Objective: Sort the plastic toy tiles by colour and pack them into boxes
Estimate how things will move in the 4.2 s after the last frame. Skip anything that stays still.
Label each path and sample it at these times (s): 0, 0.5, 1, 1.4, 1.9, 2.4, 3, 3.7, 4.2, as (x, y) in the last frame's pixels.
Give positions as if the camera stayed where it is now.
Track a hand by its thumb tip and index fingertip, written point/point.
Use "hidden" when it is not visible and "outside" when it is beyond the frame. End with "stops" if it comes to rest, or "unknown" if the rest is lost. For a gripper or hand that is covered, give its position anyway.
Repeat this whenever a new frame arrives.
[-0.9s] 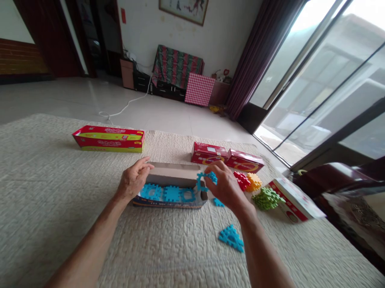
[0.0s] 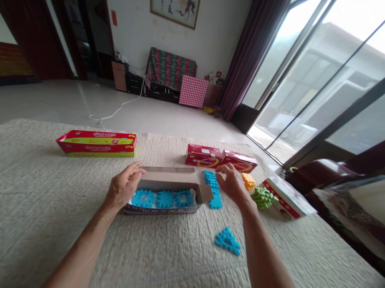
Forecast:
blue square tile: (209, 175) (209, 175) (211, 170) (179, 182) (141, 195) (145, 197) stops
blue square tile: hidden hidden hidden hidden hidden hidden hidden (174, 185) (161, 196)
right hand: (217, 174)/(214, 172) (207, 171)/(209, 168) (208, 170)/(212, 167) (179, 184)/(185, 172) (138, 192)/(146, 182) (193, 172)/(190, 174) (206, 174)/(208, 170) (168, 186)/(171, 178) (160, 188)/(168, 182)

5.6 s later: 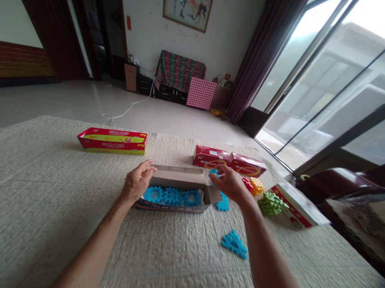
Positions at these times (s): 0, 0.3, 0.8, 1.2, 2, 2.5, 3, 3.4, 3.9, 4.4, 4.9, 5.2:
blue square tile: (214, 174) (196, 189) (191, 198) (189, 198) (191, 197) stops
solid blue square tile: (223, 205) hidden hidden hidden hidden (221, 205) (229, 194) (222, 179) (160, 186) (156, 194) stops
right hand: (211, 175)/(214, 169) (191, 189)/(198, 181) (199, 186)/(198, 188) (195, 192)/(191, 194) (201, 188)/(197, 191) (222, 200)/(227, 197) (225, 196)/(231, 192) (216, 180)/(223, 174) (156, 189)/(162, 182) (199, 180)/(202, 178) (214, 184)/(211, 186) (223, 179)/(221, 177)

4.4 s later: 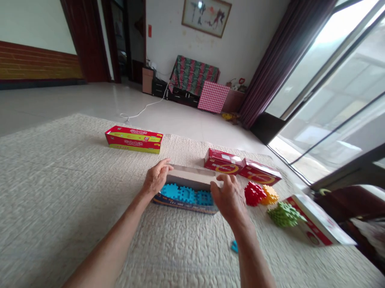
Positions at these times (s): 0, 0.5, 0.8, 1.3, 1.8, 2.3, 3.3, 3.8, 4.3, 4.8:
blue square tile: hidden hidden (229, 187) (230, 185) (195, 188) (187, 193) stops
blue square tile: hidden hidden hidden hidden hidden hidden (229, 188) (238, 178) (207, 192) (209, 193)
right hand: (213, 182)/(215, 180) (226, 187)/(223, 189) (235, 183)/(233, 181) (230, 184)/(233, 182) (192, 189)/(199, 183) (185, 188)/(194, 185) (228, 192)/(232, 188) (232, 182)/(237, 179) (206, 196)/(212, 194) (208, 195)/(211, 191)

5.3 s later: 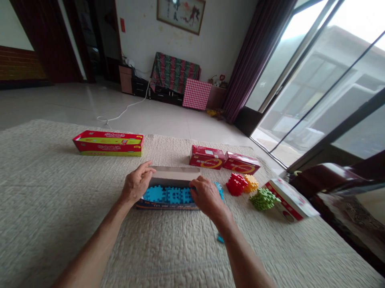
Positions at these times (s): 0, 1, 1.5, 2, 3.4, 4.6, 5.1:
blue square tile: hidden hidden hidden hidden (215, 199) (158, 188) (154, 193)
right hand: (193, 190)/(190, 190) (184, 199)/(178, 190) (177, 200)/(174, 189) (190, 186)/(185, 190) (217, 205)/(214, 194) (159, 194)/(154, 183) (211, 172)/(207, 168)

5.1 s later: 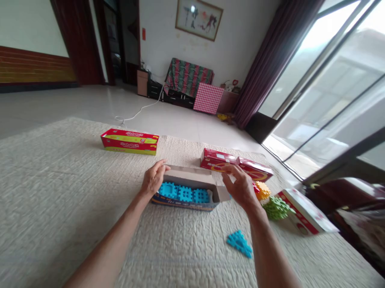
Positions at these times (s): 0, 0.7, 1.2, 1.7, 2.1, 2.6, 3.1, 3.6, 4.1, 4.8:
solid blue square tile: hidden (227, 191) (230, 177) (185, 191) stops
blue square tile: hidden hidden hidden hidden hidden hidden hidden (213, 187) (205, 195) (201, 195)
right hand: (224, 175)/(220, 171) (230, 197)/(222, 190) (229, 184)/(226, 171) (190, 196)/(183, 183) (189, 194)/(181, 195) (207, 186)/(198, 185) (225, 200)/(220, 192) (217, 194)/(212, 178) (210, 200)/(203, 184) (244, 255)/(234, 237)

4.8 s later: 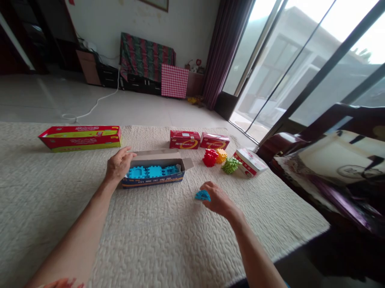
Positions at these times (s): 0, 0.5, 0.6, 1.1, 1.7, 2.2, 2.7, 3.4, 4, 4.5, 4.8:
blue triangular tile: (203, 195) (203, 189) (199, 183) (142, 170) (139, 172) stops
blue triangular tile: hidden (197, 191) (197, 191) (197, 191) (197, 191) (204, 194) (191, 174) (166, 168) (171, 170) stops
left hand: (131, 154)/(131, 148) (132, 153)/(132, 148) (131, 153)/(132, 148) (127, 151)/(132, 147) (129, 152)/(131, 148) (130, 153)/(131, 148) (130, 153)/(132, 148) (130, 153)/(132, 148) (115, 154)/(116, 151) (117, 157)/(118, 150) (127, 161)/(125, 151)
right hand: (207, 201)/(199, 192) (206, 193)/(201, 187) (200, 188)/(197, 180) (147, 171)/(139, 164) (187, 169)/(184, 169) (207, 197)/(202, 194) (194, 178)/(191, 173) (165, 169)/(160, 164) (191, 157)/(192, 155) (182, 159)/(182, 157) (180, 160)/(181, 152)

